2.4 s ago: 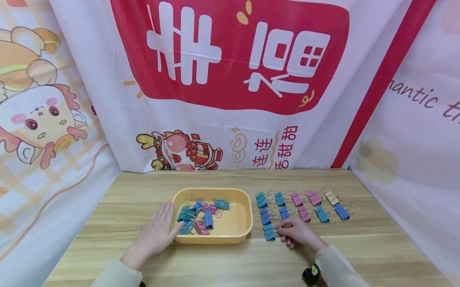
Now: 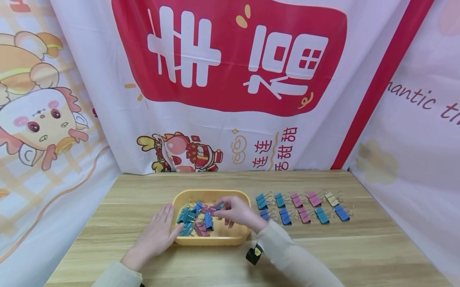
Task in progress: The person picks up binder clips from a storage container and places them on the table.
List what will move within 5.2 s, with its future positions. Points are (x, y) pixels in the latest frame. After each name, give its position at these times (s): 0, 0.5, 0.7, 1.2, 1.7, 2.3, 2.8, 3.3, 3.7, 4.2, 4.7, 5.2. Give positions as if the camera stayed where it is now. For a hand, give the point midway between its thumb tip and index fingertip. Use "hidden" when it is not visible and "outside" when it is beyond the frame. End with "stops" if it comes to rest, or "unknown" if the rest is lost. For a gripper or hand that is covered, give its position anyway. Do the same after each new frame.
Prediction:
blue binder clip: (208, 221) (208, 221) (208, 220) (208, 224) (210, 223) (221, 214) (230, 212) (243, 210) (253, 210) (268, 212) (285, 220) (290, 232)
right hand: (210, 211) (206, 215) (204, 215) (203, 219) (209, 217) (222, 208) (233, 205) (245, 203) (256, 202) (272, 207) (290, 216) (294, 225)

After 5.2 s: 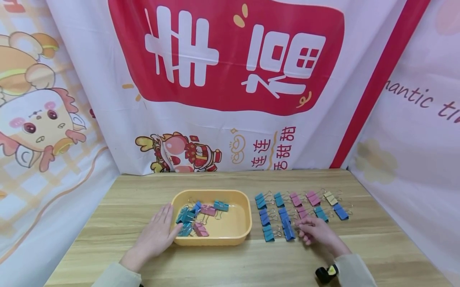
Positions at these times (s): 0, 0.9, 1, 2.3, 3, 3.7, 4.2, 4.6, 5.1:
right hand: (292, 225) (294, 228) (294, 228) (284, 194) (240, 189) (204, 205) (192, 221) (189, 225) (185, 230)

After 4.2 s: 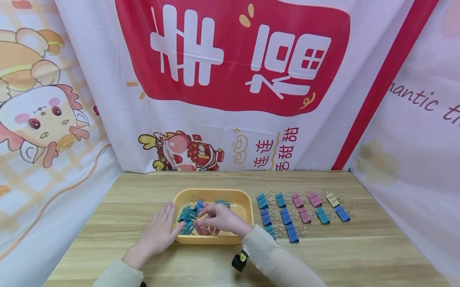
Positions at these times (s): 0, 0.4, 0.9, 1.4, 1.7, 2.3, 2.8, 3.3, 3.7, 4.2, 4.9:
pink binder clip: (202, 230) (202, 230) hidden hidden hidden (221, 220) (232, 212) (251, 207) (266, 204) (285, 204) (305, 213)
right hand: (195, 220) (191, 224) (187, 229) (194, 228) (202, 226) (219, 214) (232, 205) (253, 199) (269, 196) (288, 196) (310, 206)

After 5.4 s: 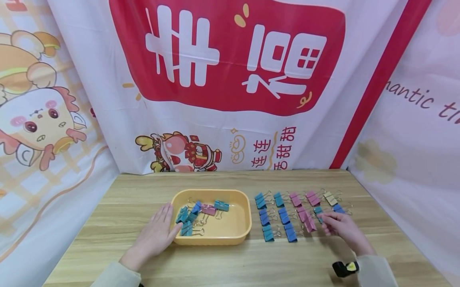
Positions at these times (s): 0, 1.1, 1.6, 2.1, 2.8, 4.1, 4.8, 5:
right hand: (315, 217) (315, 228) (315, 227) (319, 206) (277, 188) (199, 213) (188, 224) (188, 224)

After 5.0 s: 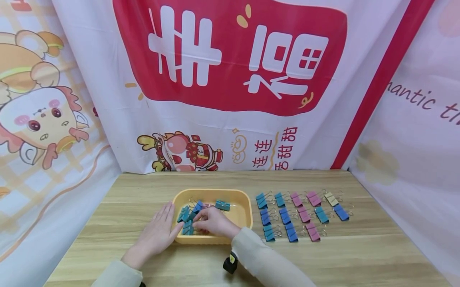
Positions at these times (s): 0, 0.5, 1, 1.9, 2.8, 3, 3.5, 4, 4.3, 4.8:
teal binder clip: (188, 228) (193, 228) (206, 228) (232, 212) (272, 201) (281, 201) (305, 200) (325, 212) (332, 222) (333, 231)
right hand: (190, 224) (194, 224) (209, 219) (239, 202) (281, 191) (290, 190) (314, 190) (332, 202) (337, 213) (340, 220)

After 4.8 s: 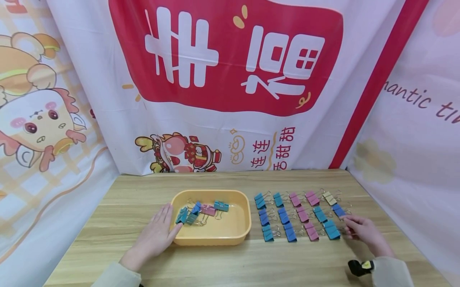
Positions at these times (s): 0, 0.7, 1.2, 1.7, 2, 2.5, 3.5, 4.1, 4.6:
right hand: (338, 219) (337, 209) (321, 187) (283, 175) (260, 178) (237, 184) (217, 204) stops

